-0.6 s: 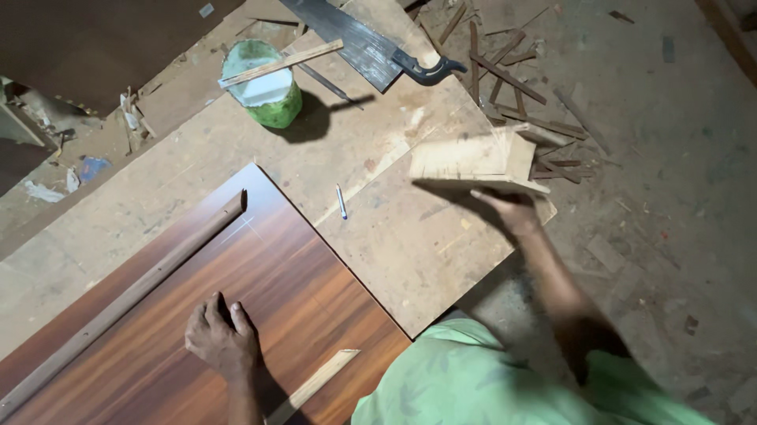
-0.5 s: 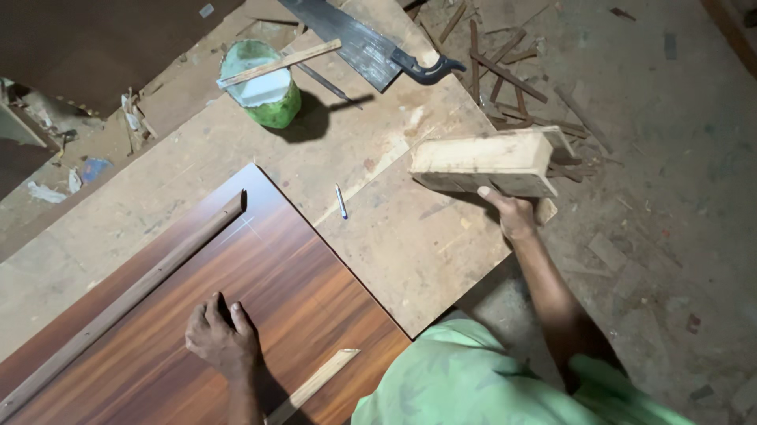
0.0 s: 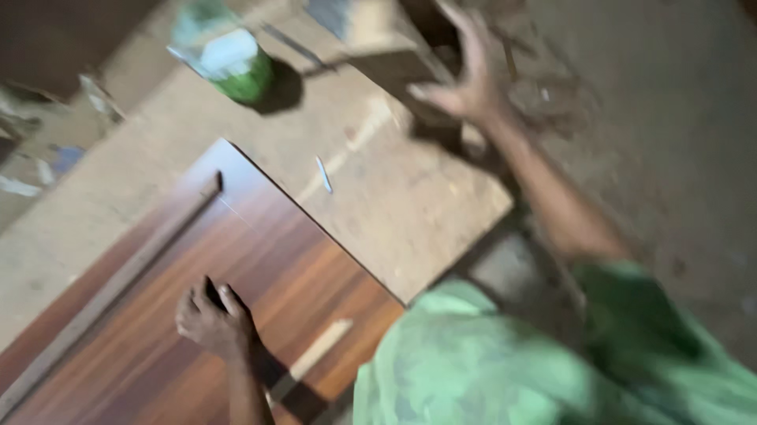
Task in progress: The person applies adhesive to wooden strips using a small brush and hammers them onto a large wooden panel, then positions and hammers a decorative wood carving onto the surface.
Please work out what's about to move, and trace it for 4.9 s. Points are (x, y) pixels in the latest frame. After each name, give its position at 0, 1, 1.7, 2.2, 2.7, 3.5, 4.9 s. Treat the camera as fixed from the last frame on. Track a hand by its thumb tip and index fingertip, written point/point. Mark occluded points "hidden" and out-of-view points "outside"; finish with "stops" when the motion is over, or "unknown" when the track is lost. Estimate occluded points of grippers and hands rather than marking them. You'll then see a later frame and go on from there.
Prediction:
wooden miter box: (405, 61) (327, 111) (327, 111) (327, 111) (327, 111) hidden hidden
left hand: (226, 288)/(203, 282) (224, 295)/(204, 290) (225, 299)/(205, 291) (222, 282)/(208, 276) (233, 293)/(203, 285) outside outside
right hand: (414, 99)/(440, 20) (392, 67)/(384, 63) (401, 73)/(397, 58) (398, 65)/(394, 59) (370, 191)/(374, 182) outside outside

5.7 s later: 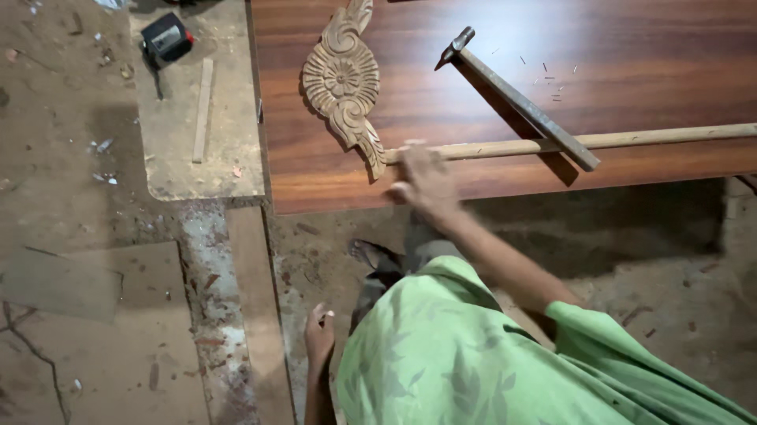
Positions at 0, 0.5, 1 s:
left hand: (330, 308)/(321, 299) (344, 298)/(335, 290) (355, 274)/(348, 265)
right hand: (399, 188)/(409, 150) (419, 177)/(432, 144) (413, 202)/(430, 161)

